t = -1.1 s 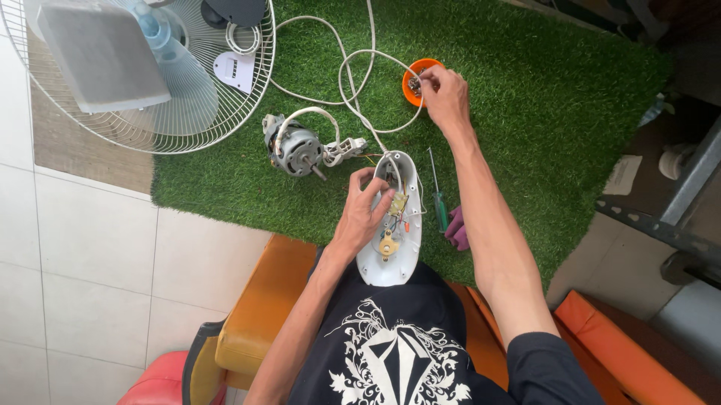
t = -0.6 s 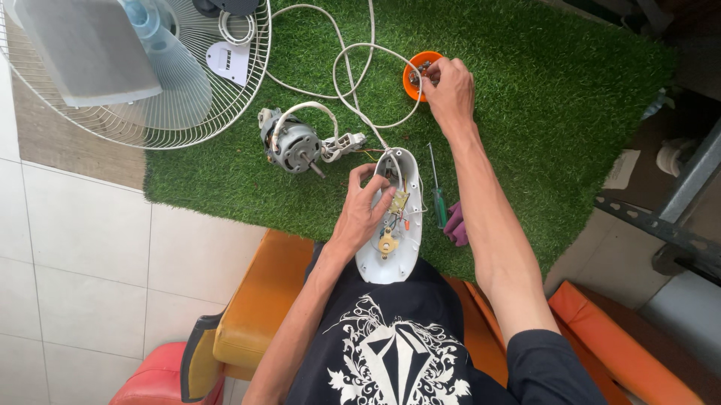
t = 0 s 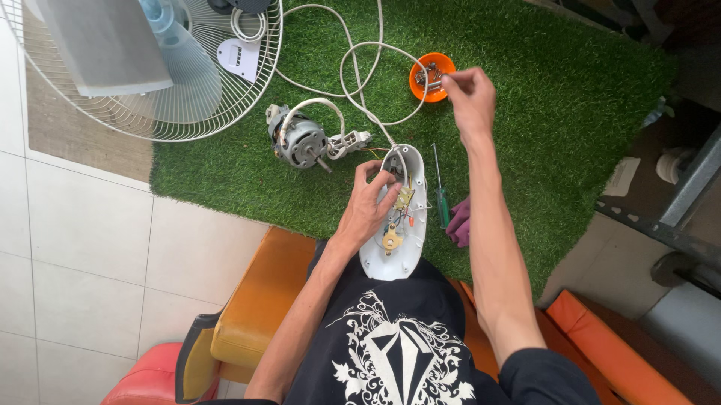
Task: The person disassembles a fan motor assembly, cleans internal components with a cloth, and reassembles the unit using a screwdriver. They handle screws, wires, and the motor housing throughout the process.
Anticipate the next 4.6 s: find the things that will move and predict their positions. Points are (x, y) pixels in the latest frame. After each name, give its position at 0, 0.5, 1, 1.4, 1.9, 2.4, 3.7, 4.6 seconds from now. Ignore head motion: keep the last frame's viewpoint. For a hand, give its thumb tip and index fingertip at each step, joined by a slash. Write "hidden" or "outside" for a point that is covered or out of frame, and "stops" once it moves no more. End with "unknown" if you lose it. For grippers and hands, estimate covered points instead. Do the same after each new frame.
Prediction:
small metal screw: (443, 75) (403, 213) (396, 209) (394, 211) hidden hidden hidden hidden
right hand: (442, 74)/(449, 71) (402, 221)/(409, 211) (395, 216)/(406, 207) (392, 218)/(404, 211) (394, 217)/(404, 210) (392, 216)/(402, 210) (402, 217)/(406, 211) (401, 217)/(407, 210)

